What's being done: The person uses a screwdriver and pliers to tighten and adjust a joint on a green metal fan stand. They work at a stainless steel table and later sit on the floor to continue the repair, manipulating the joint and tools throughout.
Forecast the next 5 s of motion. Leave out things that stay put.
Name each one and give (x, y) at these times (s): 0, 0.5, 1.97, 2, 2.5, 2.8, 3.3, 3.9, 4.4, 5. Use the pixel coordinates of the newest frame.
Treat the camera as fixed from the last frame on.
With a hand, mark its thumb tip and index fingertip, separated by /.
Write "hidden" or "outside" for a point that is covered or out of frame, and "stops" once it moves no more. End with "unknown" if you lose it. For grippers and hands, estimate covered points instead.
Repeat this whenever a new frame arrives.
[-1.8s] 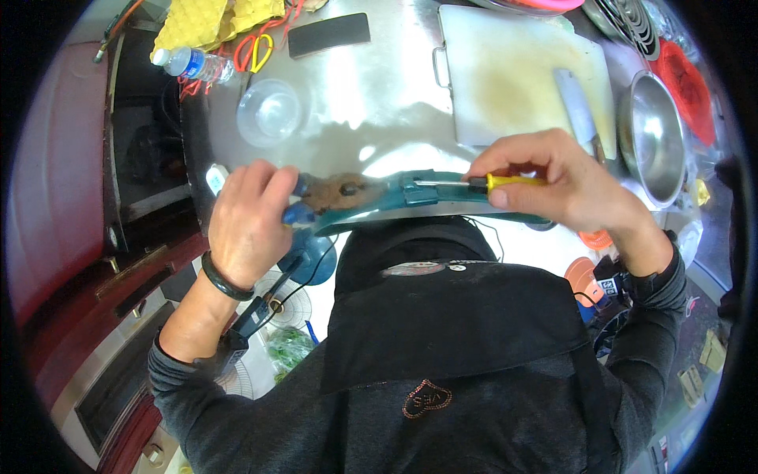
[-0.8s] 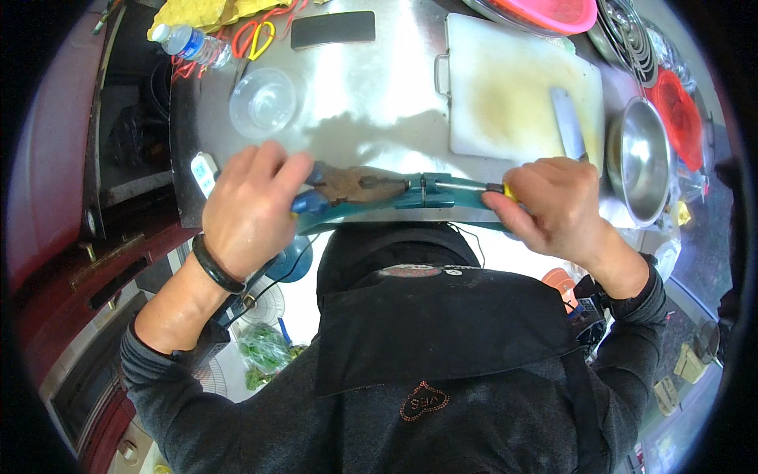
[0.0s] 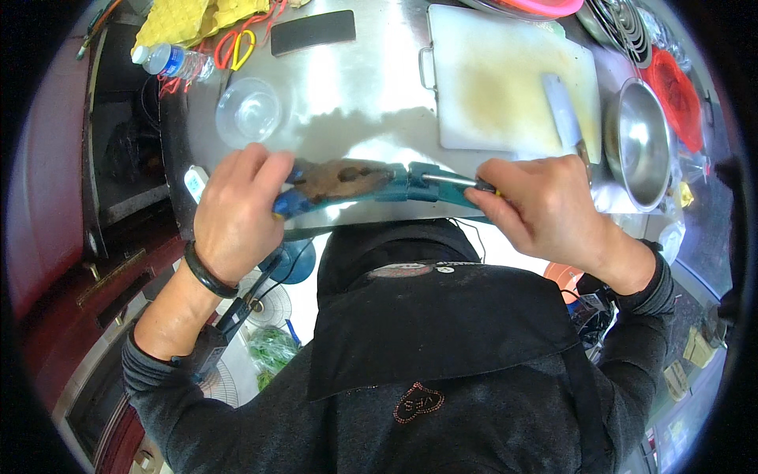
blue and yellow handled pliers: (317, 182) (314, 180) (313, 185) (316, 186) (166, 143) (298, 168) (317, 156) (303, 169) stops
yellow and black screwdriver: (482, 185) (472, 179) (473, 174) (476, 174) (546, 179) (474, 198) (419, 214) (549, 232) (440, 364) (367, 388)
dark green fan guard ring: (412, 186) (412, 186) (412, 186) (412, 186) (412, 186) (412, 186) (350, 247) (444, 368) (393, 471) (317, 464)
left hand: (264, 195)/(287, 166) (264, 193)/(285, 166) (268, 202)/(285, 171) (268, 202)/(285, 172) (185, 166)/(177, 150) (288, 195)/(281, 171) (326, 192)/(318, 164) (365, 298)/(347, 272) (372, 390)/(350, 377) (335, 406)/(313, 395)
right hand: (474, 196)/(491, 191) (469, 184)/(479, 194) (464, 182)/(482, 173) (465, 184)/(487, 177) (533, 183)/(544, 179) (469, 214)/(474, 201) (407, 234)/(422, 217) (514, 260)/(511, 237) (426, 373)/(404, 367) (361, 398)/(338, 385)

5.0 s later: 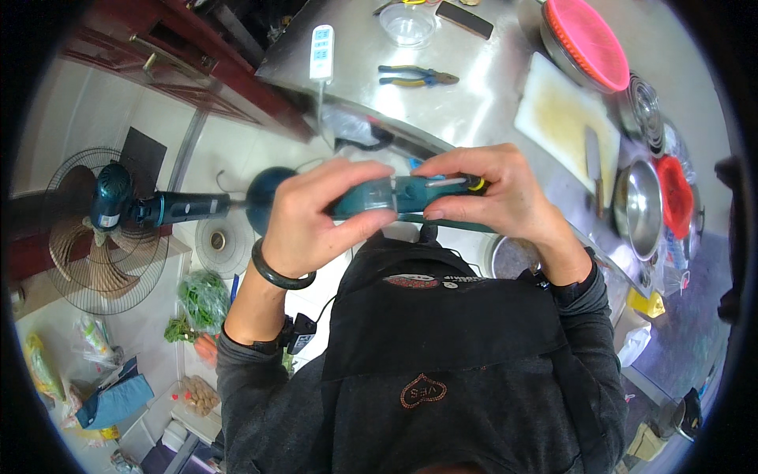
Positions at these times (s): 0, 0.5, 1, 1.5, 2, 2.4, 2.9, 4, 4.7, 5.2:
yellow and black screwdriver: (467, 182) (485, 172) (476, 137) (516, 162) (495, 158) (483, 149) (477, 147) (448, 158) (430, 149) (438, 173)
dark green fan guard ring: (400, 196) (405, 180) (429, 187) (454, 174) (472, 163) (461, 136) (436, 125) (376, 143) (346, 135) (382, 118)
left hand: (383, 224)/(383, 173) (394, 204)/(396, 158) (411, 209)/(412, 160) (416, 202)/(415, 145) (402, 195)/(396, 140) (396, 180)/(395, 129) (396, 184)/(395, 133) (382, 189)/(383, 136) (366, 177)/(368, 131) (366, 119)/(372, 88)
right hand: (432, 219)/(422, 178) (440, 204)/(432, 162) (472, 165)/(470, 144) (513, 178)/(515, 146) (506, 175)/(514, 152) (495, 158)/(498, 135) (470, 160)/(474, 140) (440, 164)/(465, 161) (398, 164)/(417, 131) (422, 186)/(414, 153)

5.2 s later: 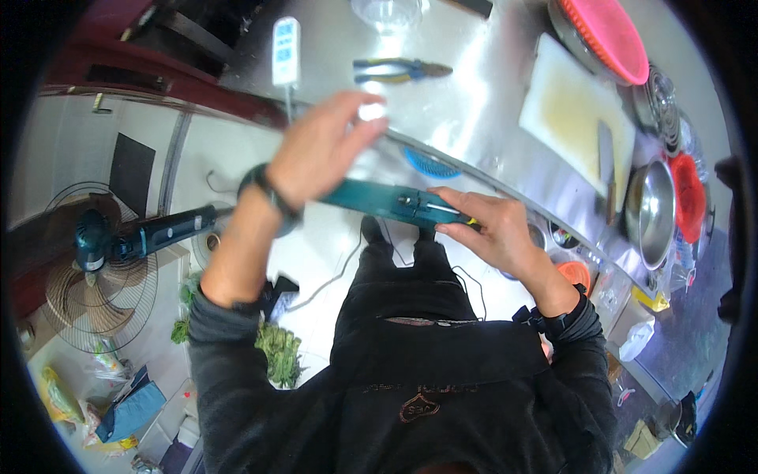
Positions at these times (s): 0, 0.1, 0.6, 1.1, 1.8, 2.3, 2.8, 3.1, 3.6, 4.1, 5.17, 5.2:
blue and yellow handled pliers: (404, 70) (404, 70) (359, 136) (389, 305) (481, 314) stops
yellow and black screwdriver: (459, 216) (468, 216) (461, 229) (470, 235) (497, 228) (490, 245) (497, 255) (497, 262) (496, 260) (494, 261) stops
dark green fan guard ring: (400, 204) (411, 201) (417, 233) (449, 253) (480, 250) (481, 269) (485, 277) (487, 283) stops
left hand: (372, 147)/(376, 104) (383, 92)/(388, 59) (357, 163)/(335, 131) (408, 311)/(395, 317) (466, 296)/(451, 298) (477, 292)/(470, 285) (485, 295)/(476, 290) (485, 298)/(479, 293) (488, 298)/(482, 293) (484, 296)/(481, 290) stops
right hand: (440, 230)/(432, 192) (452, 230)/(445, 195) (459, 242)/(443, 222) (472, 245)/(456, 237) (499, 240)/(485, 232) (495, 255)/(479, 252) (499, 265)/(484, 259) (498, 273)/(488, 263) (495, 273)/(490, 262) (494, 275)/(487, 262) stops

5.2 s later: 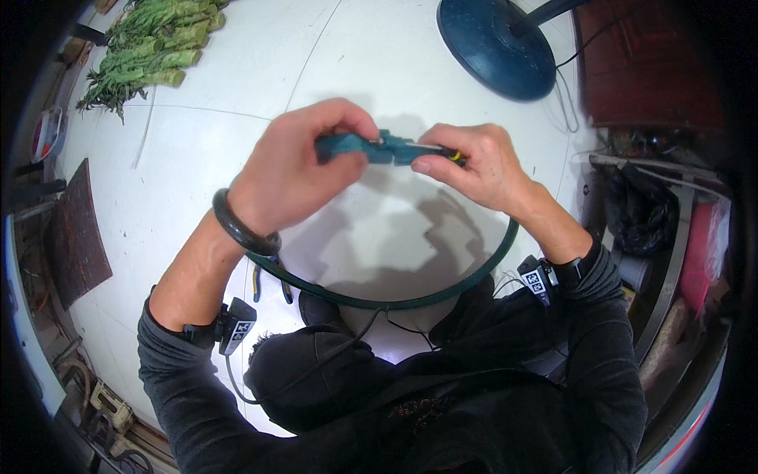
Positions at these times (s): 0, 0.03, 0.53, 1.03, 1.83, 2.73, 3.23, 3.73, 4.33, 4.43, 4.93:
yellow and black screwdriver: (443, 150) (443, 149) (434, 152) (436, 143) (450, 129) (458, 112) (463, 123) (475, 140) (476, 138) (479, 135) (471, 124)
dark green fan guard ring: (391, 149) (391, 148) (379, 150) (379, 149) (398, 129) (397, 118) (397, 122) (412, 132) (416, 130) (414, 128) (412, 121)
left hand: (352, 159)/(366, 142) (353, 157)/(366, 141) (357, 158)/(359, 138) (359, 162)/(364, 134) (389, 138)/(393, 113) (390, 143)/(394, 105) (387, 149)/(396, 107) (395, 161)/(410, 118) (404, 158)/(415, 114) (404, 158)/(412, 115) (405, 147)/(403, 111)
right hand: (409, 166)/(429, 162) (408, 164)/(429, 160) (406, 171)/(416, 153) (401, 158)/(429, 133) (417, 143)/(425, 142) (435, 122)/(451, 90) (481, 116)/(484, 134) (465, 146)/(494, 150) (474, 129)/(483, 142) (471, 135)/(485, 143) (462, 125)/(487, 126)

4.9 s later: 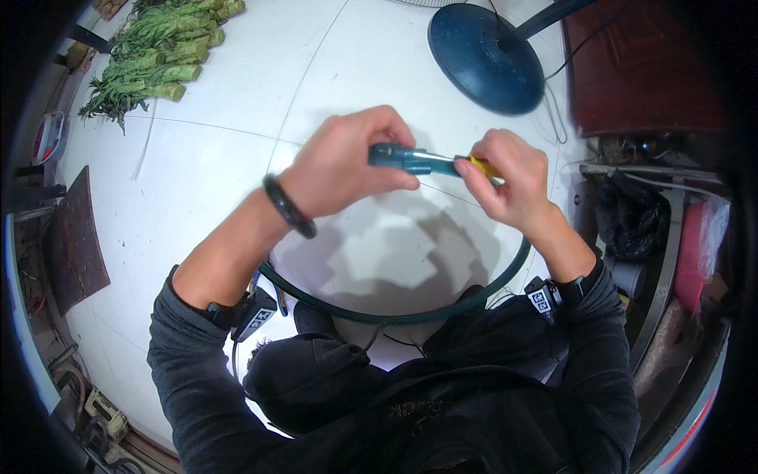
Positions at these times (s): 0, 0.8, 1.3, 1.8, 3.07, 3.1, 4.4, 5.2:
yellow and black screwdriver: (464, 162) (441, 115) (394, 167) (433, 130) (420, 111) (405, 119) (376, 154) (374, 160)
dark green fan guard ring: (409, 160) (412, 124) (361, 176) (355, 169) (370, 158) (369, 157) (364, 172) (363, 175)
left hand: (402, 185)/(400, 150) (416, 131)/(398, 127) (355, 193)/(346, 168) (337, 217)/(346, 192) (340, 205)/(345, 183) (341, 205)/(345, 183) (353, 186)/(346, 178) (352, 183)/(348, 177)
right hand: (456, 163)/(479, 163) (432, 116)/(445, 109) (389, 168)/(405, 170) (417, 136)/(437, 131) (425, 126)/(427, 113) (404, 139)/(406, 127) (372, 186)/(361, 171) (370, 192)/(359, 171)

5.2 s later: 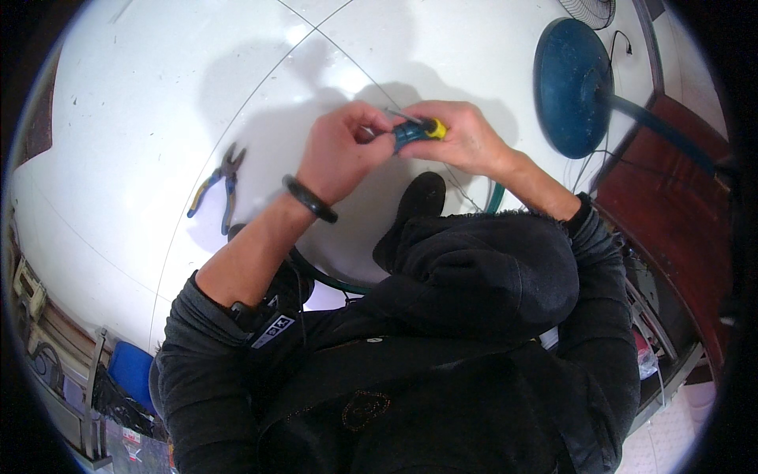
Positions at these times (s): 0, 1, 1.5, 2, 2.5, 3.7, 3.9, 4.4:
yellow and black screwdriver: (426, 124) (424, 115) (432, 123) (443, 122) (449, 114) (442, 105) (453, 107) (515, 118)
dark green fan guard ring: (405, 134) (400, 137) (402, 144) (406, 149) (408, 145) (413, 130) (419, 130) (458, 112)
left hand: (387, 138)/(386, 127) (387, 151)/(388, 125) (392, 162)/(392, 126) (397, 171)/(391, 135) (405, 168)/(400, 131) (411, 150)/(404, 116) (414, 164)/(401, 146) (443, 141)/(438, 114)
right hand: (402, 160)/(399, 122) (413, 130)/(407, 119) (420, 145)/(416, 125) (415, 155)/(424, 145) (422, 151)/(430, 146) (423, 135)/(435, 138) (432, 146)/(444, 132) (479, 144)/(465, 94)

